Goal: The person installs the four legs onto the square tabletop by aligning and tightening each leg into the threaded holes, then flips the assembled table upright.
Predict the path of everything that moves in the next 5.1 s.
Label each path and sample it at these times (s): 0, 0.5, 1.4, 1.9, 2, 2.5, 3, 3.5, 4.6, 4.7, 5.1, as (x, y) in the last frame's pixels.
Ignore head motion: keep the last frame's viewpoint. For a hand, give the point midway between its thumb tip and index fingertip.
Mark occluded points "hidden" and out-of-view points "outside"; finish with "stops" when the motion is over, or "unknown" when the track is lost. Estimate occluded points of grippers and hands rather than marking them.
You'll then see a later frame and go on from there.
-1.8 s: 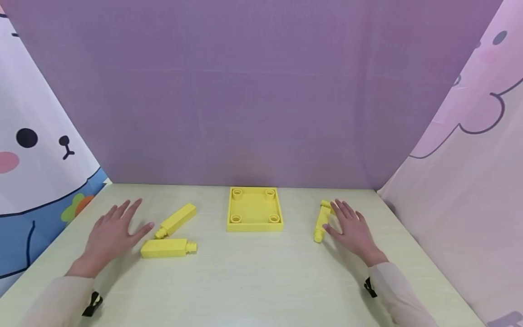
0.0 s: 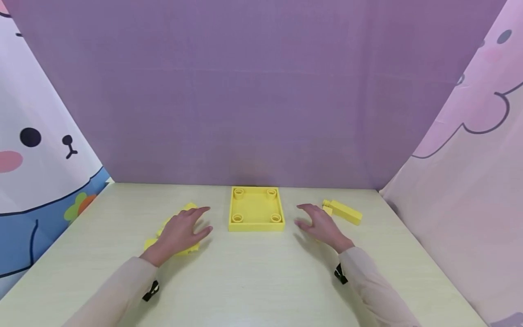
yellow square tabletop: (256, 209) (256, 209) (256, 209) (256, 209) (256, 209) (257, 208) (257, 208) (257, 211) (257, 216) stops
left hand: (209, 219) (221, 217) (232, 211) (235, 215) (236, 215) (237, 217) (237, 218) (237, 221) (237, 228) stops
right hand: (294, 215) (286, 214) (278, 210) (276, 213) (276, 214) (275, 217) (275, 217) (275, 219) (277, 227) stops

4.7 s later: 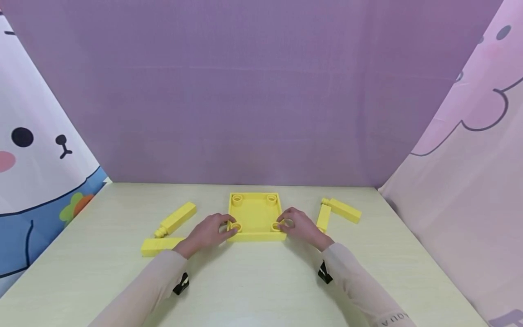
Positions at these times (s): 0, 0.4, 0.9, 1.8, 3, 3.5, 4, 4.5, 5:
right hand: (276, 226) (276, 229) (277, 233) (278, 236) (291, 220) (307, 212) (317, 207) stops

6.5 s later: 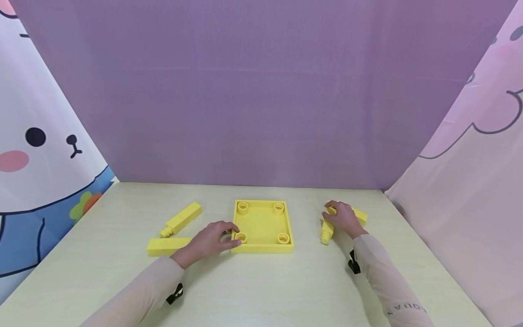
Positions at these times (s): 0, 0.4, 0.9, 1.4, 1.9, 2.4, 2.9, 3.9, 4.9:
yellow threaded table leg: (328, 224) (328, 225) (329, 226) (329, 225) (330, 226) (330, 226) (329, 226) (329, 220) (326, 209)
right hand: (322, 210) (324, 210) (325, 209) (326, 207) (326, 206) (325, 207) (323, 207) (325, 203) (324, 195)

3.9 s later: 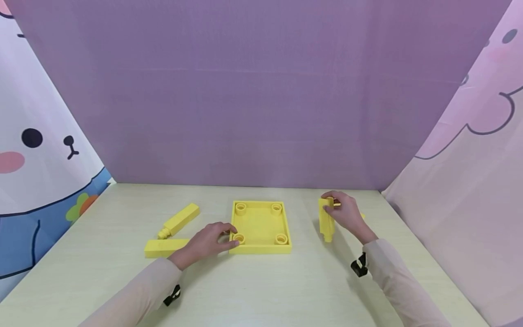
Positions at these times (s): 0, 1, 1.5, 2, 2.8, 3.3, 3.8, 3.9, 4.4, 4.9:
yellow threaded table leg: (327, 220) (323, 209) (319, 205) (314, 198) (298, 192) (288, 190) (280, 192) (280, 192) stops
right hand: (322, 203) (322, 196) (319, 192) (313, 186) (299, 181) (289, 178) (281, 181) (280, 181) stops

